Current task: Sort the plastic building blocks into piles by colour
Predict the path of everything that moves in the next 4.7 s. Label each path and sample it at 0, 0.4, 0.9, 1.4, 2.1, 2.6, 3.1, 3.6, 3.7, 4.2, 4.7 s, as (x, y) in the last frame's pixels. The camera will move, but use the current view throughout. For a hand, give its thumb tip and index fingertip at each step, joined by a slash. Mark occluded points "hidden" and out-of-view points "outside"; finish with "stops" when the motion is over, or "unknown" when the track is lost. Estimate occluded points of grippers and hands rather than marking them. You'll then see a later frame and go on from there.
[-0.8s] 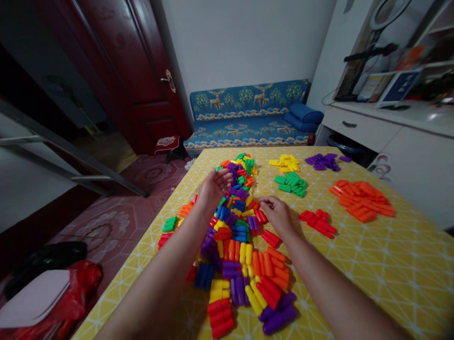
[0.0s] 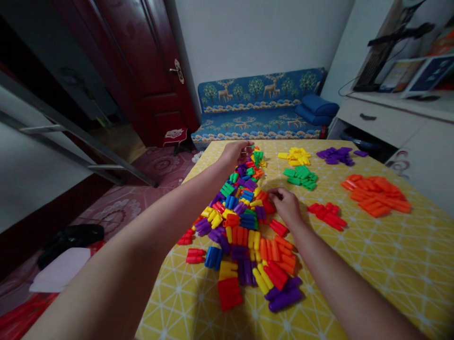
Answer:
blue building block: (248, 222) (248, 222) (248, 222) (250, 219) (246, 193) (256, 196) (311, 181) (316, 204) (313, 210) (332, 228) (345, 240)
blue building block: (231, 202) (231, 202) (233, 199) (245, 213) (243, 195) (251, 197) stops
left hand: (251, 143)/(253, 145) (233, 198)/(239, 190) (232, 206)/(241, 195) (243, 222)/(260, 216) (253, 199)/(251, 189) (258, 200)/(258, 186) (258, 199)/(258, 188) (259, 201)/(260, 191) stops
right hand: (271, 195)/(267, 194) (271, 194)/(267, 193) (271, 194)/(267, 193) (271, 194)/(267, 193) (270, 193)/(267, 192) (255, 202)/(255, 186) (308, 183)/(307, 182) (314, 204)/(312, 199) (310, 210)/(308, 205) (329, 231)/(325, 225) (342, 243)/(336, 233)

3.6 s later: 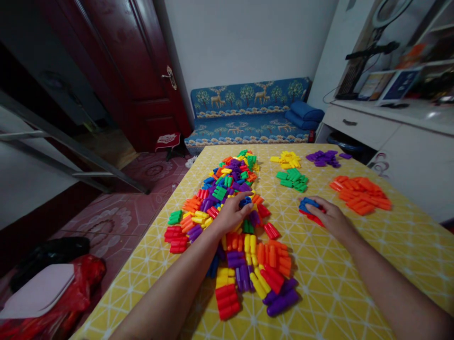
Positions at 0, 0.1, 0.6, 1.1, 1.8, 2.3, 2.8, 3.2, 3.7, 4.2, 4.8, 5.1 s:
blue building block: (308, 205) (305, 211) (323, 228) (336, 239) (313, 221) (401, 226) (402, 237) stops
blue building block: (245, 202) (245, 202) (245, 203) (245, 204) (246, 203) (245, 204) (246, 204) (253, 204) (366, 228) (382, 228) stops
left hand: (254, 204)/(254, 194) (254, 205)/(254, 194) (254, 205)/(255, 195) (253, 206)/(254, 196) (253, 206)/(254, 196) (253, 207)/(255, 197) (256, 205)/(256, 194) (258, 207)/(252, 187) (258, 209)/(253, 189) (257, 210)/(255, 191) (255, 203)/(254, 191) (216, 185)/(219, 182)
right hand: (306, 205)/(304, 201) (303, 211)/(300, 207) (320, 231)/(317, 226) (333, 242)/(328, 232) (312, 223)/(309, 218) (398, 231)/(388, 214) (304, 220)/(297, 203) (259, 208)/(248, 197) (361, 227)/(360, 217) (362, 226)/(361, 205) (300, 223)/(299, 203) (264, 225)/(256, 216)

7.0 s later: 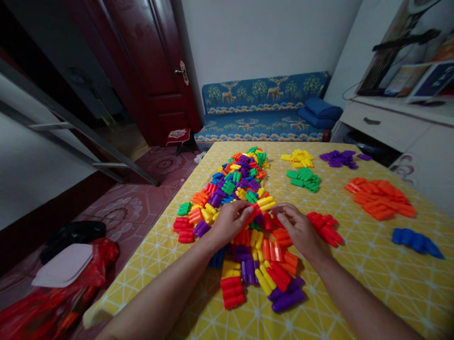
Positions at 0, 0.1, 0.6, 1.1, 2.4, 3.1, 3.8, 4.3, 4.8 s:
red building block: (252, 214) (252, 214) (243, 201) (264, 215) (317, 213) (321, 212) (325, 211) stops
orange building block: (211, 190) (211, 190) (211, 190) (211, 190) (211, 190) (211, 190) (211, 190) (211, 195) (256, 214)
orange building block: (201, 198) (201, 198) (201, 198) (201, 198) (201, 198) (201, 198) hidden hidden (241, 209)
left hand: (255, 207)/(254, 214) (254, 207)/(252, 215) (244, 199)/(245, 204) (257, 215)/(260, 209) (253, 215)/(261, 215) (252, 215)/(260, 216) (210, 193)/(206, 180) (212, 200)/(219, 198) (259, 214)/(257, 209)
right hand: (279, 213)/(271, 212) (276, 215)/(269, 210) (275, 211)/(275, 195) (268, 220)/(266, 206) (305, 210)/(301, 198) (305, 216)/(301, 206) (274, 219)/(265, 216) (274, 220)/(266, 215) (268, 226)/(268, 204)

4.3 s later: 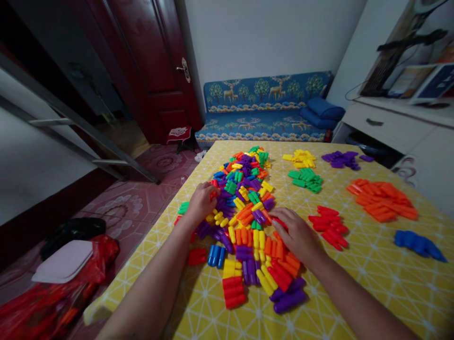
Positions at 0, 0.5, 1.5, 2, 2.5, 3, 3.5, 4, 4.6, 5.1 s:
orange building block: (214, 195) (261, 214) (389, 191) (385, 187) hidden hidden hidden hidden hidden hidden
orange building block: hidden (245, 209) (253, 211) (263, 216) (331, 183) (359, 187) (357, 187) hidden hidden hidden
orange building block: hidden (201, 197) (201, 197) (201, 197) (201, 197) (206, 195) (203, 189) (270, 224) (322, 204) (351, 193)
left hand: (213, 200)/(221, 197) (262, 215)/(259, 209) (263, 217)/(258, 198) (264, 224)/(263, 201) (257, 216)/(255, 192) (211, 192)/(211, 185) (209, 193)/(207, 183) (267, 233)/(274, 214) (260, 226)/(270, 211) (259, 227)/(269, 213)
right hand: (276, 220)/(268, 215) (271, 227)/(271, 204) (387, 176)/(382, 176) (273, 222)/(270, 200) (323, 187)/(323, 175) (349, 185)/(351, 184) (285, 217)/(278, 210) (276, 229)/(271, 218) unknown

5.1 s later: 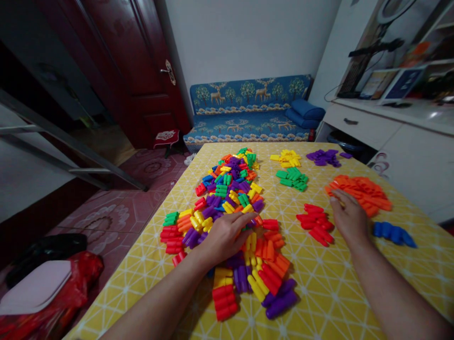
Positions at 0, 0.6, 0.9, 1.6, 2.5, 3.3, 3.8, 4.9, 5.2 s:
purple building block: hidden hidden hidden hidden (245, 181) (241, 190) (253, 201) (315, 162) (327, 153)
left hand: (248, 230)/(257, 215) (233, 213)/(237, 210) (213, 212)/(215, 201) (212, 186)/(219, 181) (243, 183)/(243, 180) (237, 188)/(238, 192) (247, 195)/(248, 194) (243, 195)/(246, 198) (243, 196)/(246, 198)
right hand: (334, 198)/(330, 192) (329, 199)/(323, 194) (327, 198)/(320, 196) (322, 198)/(314, 200) (322, 198)/(315, 200) (264, 210)/(254, 199) (255, 209)/(253, 205) (308, 166)/(314, 165) (321, 151)/(325, 152)

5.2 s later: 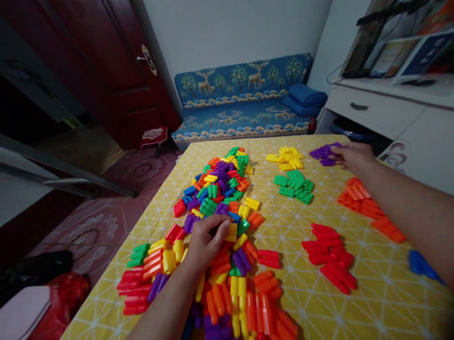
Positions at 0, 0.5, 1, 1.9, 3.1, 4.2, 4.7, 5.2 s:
purple building block: (336, 151) (343, 160) (359, 181) (359, 181) hidden hidden hidden hidden
purple building block: hidden hidden (213, 247) (236, 223) (342, 158) (352, 162) stops
yellow building block: (231, 231) (231, 231) (231, 231) (231, 231) (231, 231) (228, 229) (228, 205) (252, 203)
left hand: (229, 222)/(234, 223) (228, 222)/(234, 220) (215, 219)/(231, 211) (199, 226)/(222, 207) (209, 221)/(229, 208) (228, 241)/(241, 224) (229, 210)/(235, 201) (249, 214)/(256, 201)
right hand: (328, 148)/(332, 148) (347, 153)/(351, 158) (276, 211)/(271, 207) (240, 225)/(236, 215) (341, 166)/(350, 162) (267, 236)/(262, 229) stops

